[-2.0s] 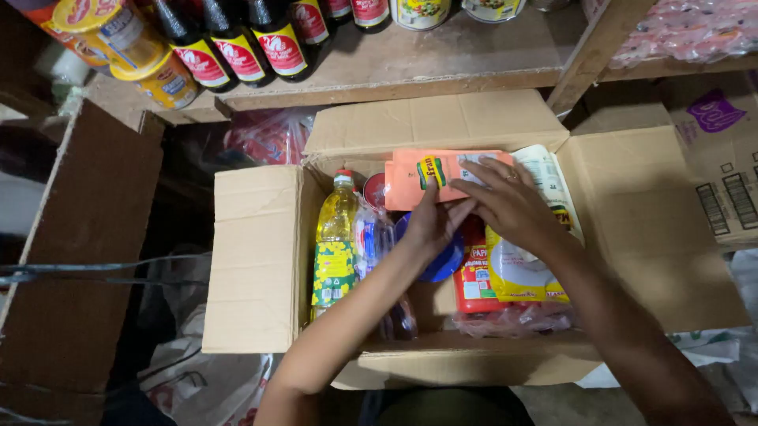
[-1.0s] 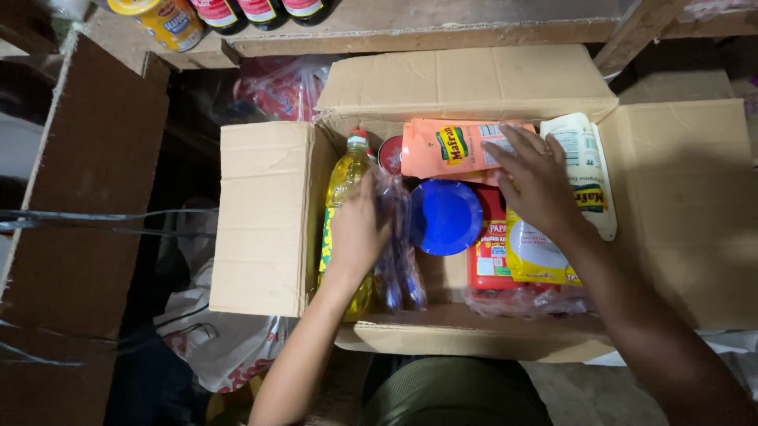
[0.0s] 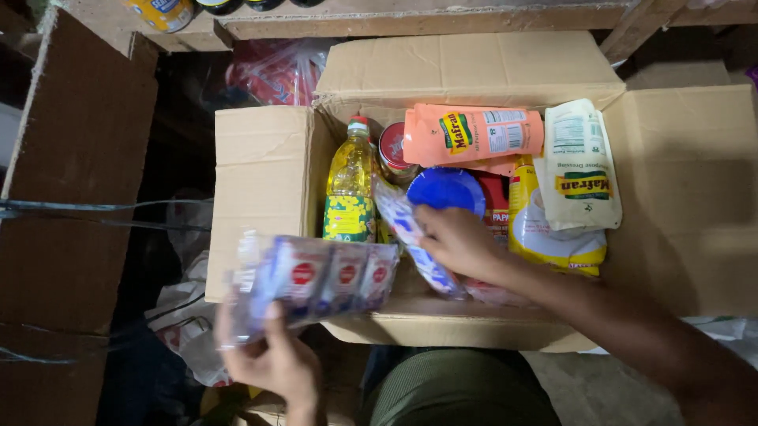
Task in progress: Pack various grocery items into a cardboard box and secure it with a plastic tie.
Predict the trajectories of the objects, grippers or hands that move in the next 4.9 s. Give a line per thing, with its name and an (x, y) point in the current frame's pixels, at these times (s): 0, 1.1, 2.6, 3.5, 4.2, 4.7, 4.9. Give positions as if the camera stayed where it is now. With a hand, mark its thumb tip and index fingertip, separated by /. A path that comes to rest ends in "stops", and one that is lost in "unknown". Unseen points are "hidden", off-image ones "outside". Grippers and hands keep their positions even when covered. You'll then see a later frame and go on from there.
bundle of Ajinomoto seasoning sachets: (326, 278) (519, 243) (349, 193) (393, 221) (500, 262) (524, 277) (523, 283)
left hand: (275, 301)/(233, 288) (505, 178)/(502, 173) (343, 219)/(312, 184) (426, 247)/(343, 182) (464, 296)/(468, 214) (480, 302)/(485, 252) (474, 296)/(486, 246)
right hand: (418, 242)/(426, 226) (601, 210)/(568, 186) (358, 199)/(369, 189) (428, 273)/(413, 212) (531, 299)/(513, 254) (574, 306)/(544, 255) (571, 309)/(547, 258)

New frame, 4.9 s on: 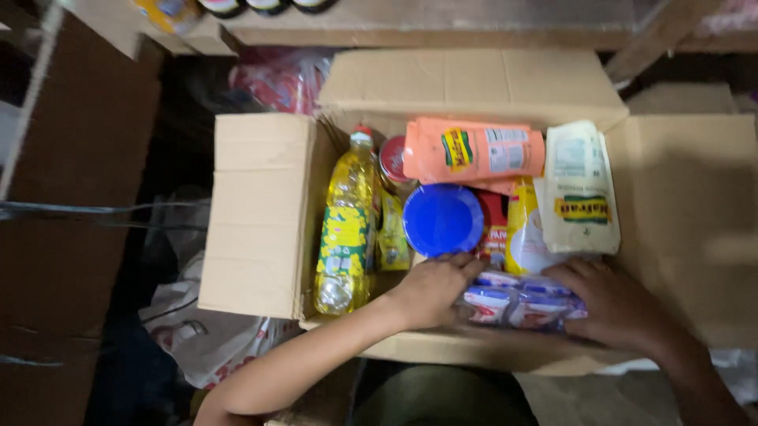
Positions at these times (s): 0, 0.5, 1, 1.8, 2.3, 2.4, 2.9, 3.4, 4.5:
bundle of Ajinomoto seasoning sachets: (519, 303) (516, 298) (528, 295) (528, 317) (496, 364) (496, 364) (496, 364) (493, 298) (537, 319)
red Nescafe sachet strip: hidden outside outside (280, 69) (396, 203) (398, 200) (357, 225) (365, 257) (412, 295)
left hand: (468, 312)/(483, 262) outside outside (179, 125)/(195, 94) (301, 239)/(314, 212) (313, 242)/(321, 222) (367, 283)/(322, 202) (350, 275)/(345, 200) (438, 327)/(433, 271)
right hand: (565, 328)/(543, 276) (566, 314)/(546, 265) (568, 318)/(555, 264) (562, 333)/(565, 283) (532, 252)/(502, 202) (500, 248)/(499, 206) (359, 341)/(370, 266) (462, 310)/(459, 265) (480, 348)/(465, 296)

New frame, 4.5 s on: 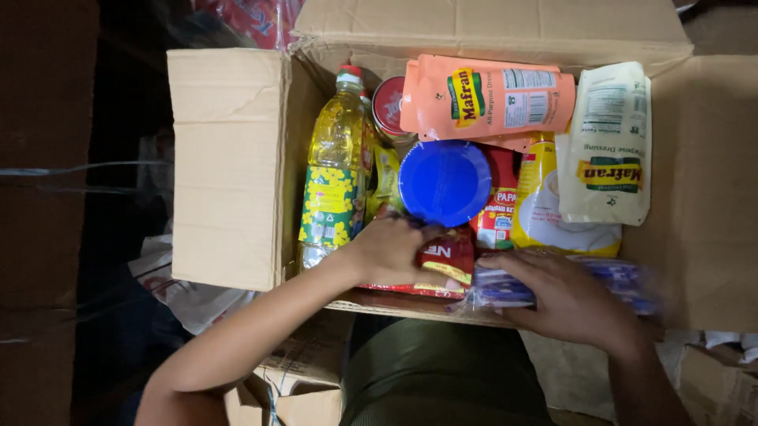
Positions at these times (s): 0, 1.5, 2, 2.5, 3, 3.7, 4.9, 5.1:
bundle of Ajinomoto seasoning sachets: (557, 285) (586, 291) stops
red Nescafe sachet strip: (424, 260) (406, 263) (408, 262) (411, 264) stops
left hand: (451, 292)/(444, 233) (395, 162)/(392, 139) (396, 147)/(388, 124) (404, 163)/(392, 136) (400, 161)/(397, 143) (389, 172)/(391, 175) (396, 151)/(395, 149) (394, 151)/(395, 138)
right hand: (495, 314)/(480, 260) (435, 276)/(425, 255) (435, 270)/(425, 252) (435, 270)/(425, 251) (436, 269)/(427, 248) (439, 269)/(429, 249) stops

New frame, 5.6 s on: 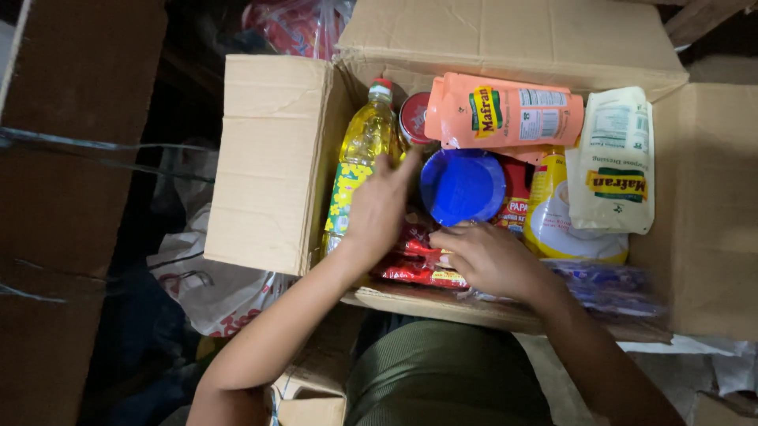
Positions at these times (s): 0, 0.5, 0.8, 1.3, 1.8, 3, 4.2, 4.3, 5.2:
orange Mafran pouches: (503, 114) (503, 114) (503, 114) (503, 114) (503, 114) (494, 125) (538, 124) stops
bundle of Ajinomoto seasoning sachets: (590, 289) (590, 289) (590, 289) (569, 287) (559, 288) (545, 286) (554, 275) (555, 271) (570, 275)
red Nescafe sachet strip: (417, 259) (418, 267) (425, 273) (456, 266) (459, 275) (448, 273) stops
small yellow sachet pack: (396, 151) (403, 160) (412, 169) (431, 190) stops
left hand: (393, 194)/(406, 155) (397, 174)/(402, 152) (405, 192)/(410, 149) (447, 270)/(444, 232) (442, 261)/(417, 237) (425, 135)/(418, 84) (527, 291)/(558, 241) (530, 303)/(575, 256) (523, 290)/(567, 261)
right hand: (451, 261)/(442, 250) (450, 265)/(446, 259) (446, 264)/(435, 244) (522, 309)/(514, 262) (510, 290)/(500, 255) (485, 164)/(496, 102) (575, 266)/(576, 238) (587, 254)/(587, 232) outside

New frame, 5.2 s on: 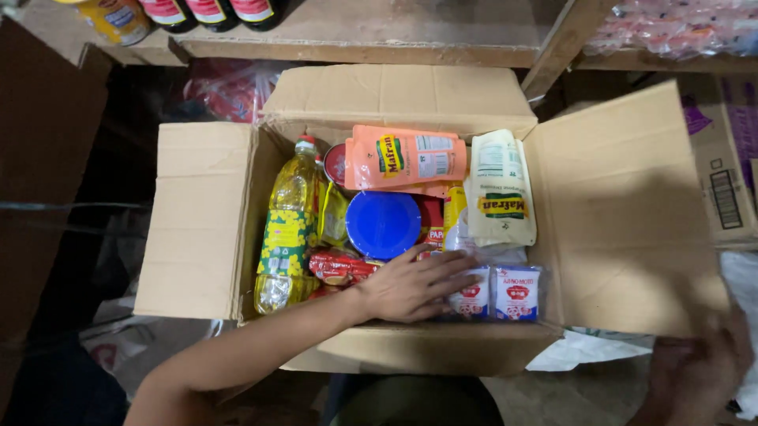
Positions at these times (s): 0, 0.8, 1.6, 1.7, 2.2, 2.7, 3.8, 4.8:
cardboard box: (403, 225) (406, 228) (423, 220) (421, 218) (413, 254) (419, 261) (421, 267) (412, 252)
bundle of Ajinomoto seasoning sachets: (488, 292) (449, 292) stops
left hand: (448, 310)/(477, 278) (302, 87)/(280, 72) (256, 57)/(277, 82) (236, 51)/(261, 82) (286, 182)/(264, 137) (185, 197)/(139, 181) (371, 294)/(364, 240) (307, 259)/(351, 243)
right hand: (701, 318)/(699, 295) (498, 211)/(545, 165) (496, 215)/(547, 161) (496, 211)/(549, 161) (559, 213)/(600, 177) (503, 233)/(508, 193) (517, 247)/(519, 216) unknown

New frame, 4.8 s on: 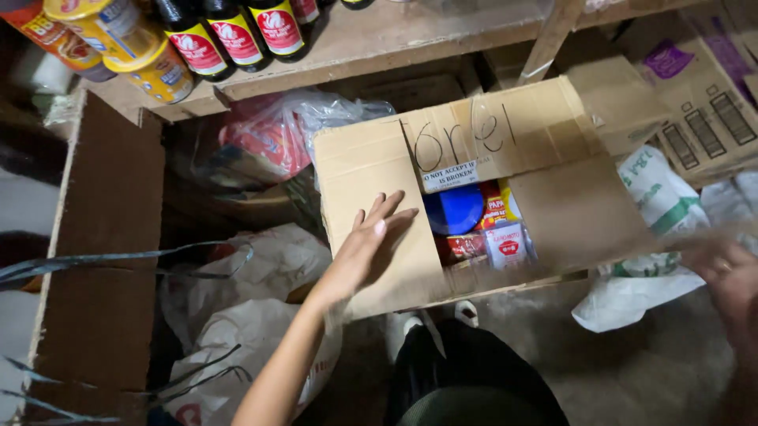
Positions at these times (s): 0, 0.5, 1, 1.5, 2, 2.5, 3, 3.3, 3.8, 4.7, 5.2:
cardboard box: (474, 201) (471, 194) (474, 193) (402, 205) stops
blue plastic tie: (77, 260) (77, 260) (77, 260) (77, 260) (77, 260) (66, 265) (143, 196) (347, 188) (385, 205) (371, 295) (357, 287)
left hand: (383, 223)/(410, 210) (399, 241)/(370, 192) (408, 244)/(394, 205) (271, 304)/(264, 291) (88, 332)/(34, 335) (72, 282)/(1, 292) (74, 322)/outside (301, 230)/(290, 199) (346, 234)/(338, 215) outside (282, 422)/(300, 424)

